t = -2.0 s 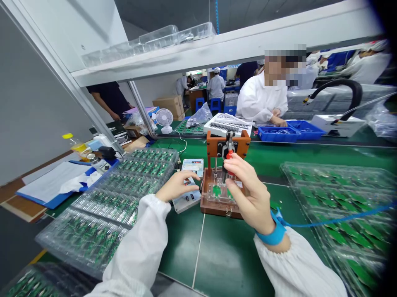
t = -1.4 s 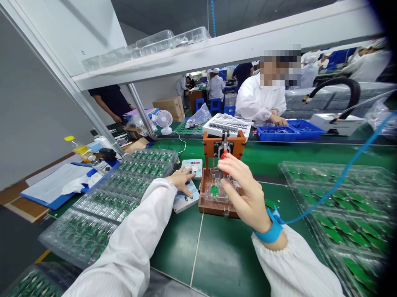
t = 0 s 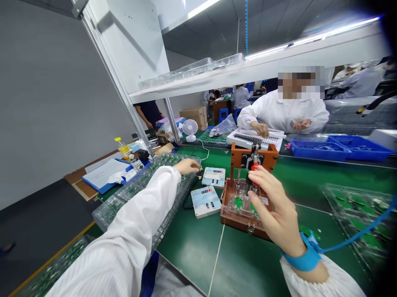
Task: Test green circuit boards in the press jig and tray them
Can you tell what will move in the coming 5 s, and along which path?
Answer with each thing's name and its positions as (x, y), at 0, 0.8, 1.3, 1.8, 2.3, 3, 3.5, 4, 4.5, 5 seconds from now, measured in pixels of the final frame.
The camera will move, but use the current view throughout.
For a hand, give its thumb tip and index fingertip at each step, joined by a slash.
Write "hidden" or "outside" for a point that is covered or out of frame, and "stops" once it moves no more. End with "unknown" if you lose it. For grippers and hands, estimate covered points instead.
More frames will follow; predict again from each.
left hand: (199, 174)/(199, 169) (187, 173)/(182, 173) (180, 171)/(176, 172) (181, 168)/(176, 169) (178, 165)/(175, 166) (175, 168)/(173, 167) (178, 166)/(176, 164) (179, 168)/(177, 165) (178, 170)/(176, 168) (178, 167)/(175, 167)

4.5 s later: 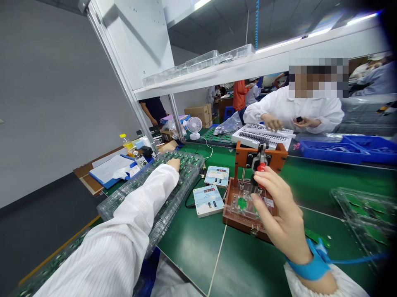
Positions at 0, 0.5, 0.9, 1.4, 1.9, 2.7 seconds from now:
bunch of green circuit boards: (180, 165) (178, 164) (177, 164) (177, 165) (213, 236) hidden
right hand: (254, 196)/(253, 178) (254, 196)/(253, 178) (255, 195)/(253, 177) (253, 196)/(252, 176) (236, 251)/(233, 226) (268, 273)/(257, 261)

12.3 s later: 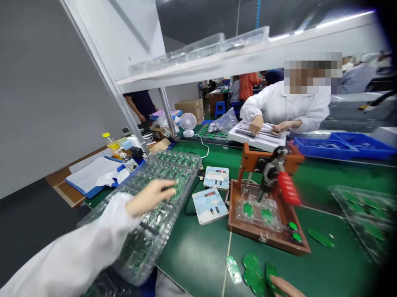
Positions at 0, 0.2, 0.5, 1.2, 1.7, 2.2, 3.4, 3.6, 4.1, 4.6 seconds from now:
red-handled press lever: (288, 188) (288, 188) (288, 188) (288, 188) (288, 188) (286, 192) (286, 192) (286, 192) (287, 189) (278, 123)
bunch of green circuit boards: (256, 276) (256, 276) (256, 276) (273, 278) (286, 287) (284, 284) stops
bunch of green circuit boards: (178, 185) (219, 280) (250, 288) (245, 269) stops
left hand: (175, 190)/(178, 185) (215, 279)/(225, 266) outside/(261, 281) (242, 262)/(244, 246) outside/(251, 261) (228, 213)/(228, 209) (211, 212)/(217, 183) (221, 194)/(220, 183) (253, 239)/(242, 252) (244, 228)/(240, 239)

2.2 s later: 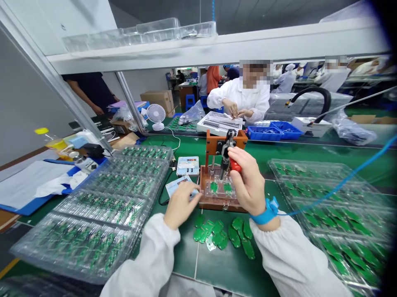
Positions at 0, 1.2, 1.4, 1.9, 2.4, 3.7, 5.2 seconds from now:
red-handled press lever: (234, 164) (235, 164) (235, 165) (235, 162) (230, 112) stops
green oval circuit board: (228, 187) (228, 187) (228, 187) (228, 187) (228, 187) (375, 292) hidden
left hand: (198, 193)/(198, 191) (185, 197)/(189, 171) (192, 179)/(190, 170) (218, 208)/(210, 220) (211, 201)/(208, 211) unknown
right hand: (231, 171)/(229, 153) (231, 171)/(227, 157) (231, 172)/(228, 156) (235, 174)/(230, 156) (233, 99)/(228, 107) (388, 293)/(371, 284) (279, 264)/(269, 256)

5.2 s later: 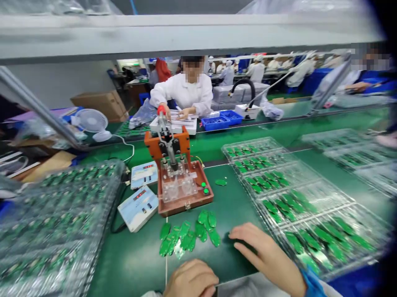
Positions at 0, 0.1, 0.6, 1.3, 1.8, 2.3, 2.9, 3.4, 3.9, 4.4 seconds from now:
red-handled press lever: (162, 111) (162, 111) (162, 111) (162, 111) (162, 111) (162, 111) (157, 101) (166, 156) (171, 158) (169, 158)
green oval circuit board: (166, 229) (166, 229) (165, 229) (164, 206) (173, 193) (171, 192) stops
green oval circuit board: (203, 217) (203, 217) (203, 219) (197, 196) (186, 190) (180, 190) stops
right hand: (237, 244)/(230, 240) (225, 239)/(219, 235) (210, 227)/(208, 218) (197, 202)/(197, 195) (187, 195)/(185, 189) (199, 160)/(197, 159) (140, 83)/(139, 88) (173, 175)/(152, 164) (174, 181)/(162, 168) (174, 180)/(160, 169)

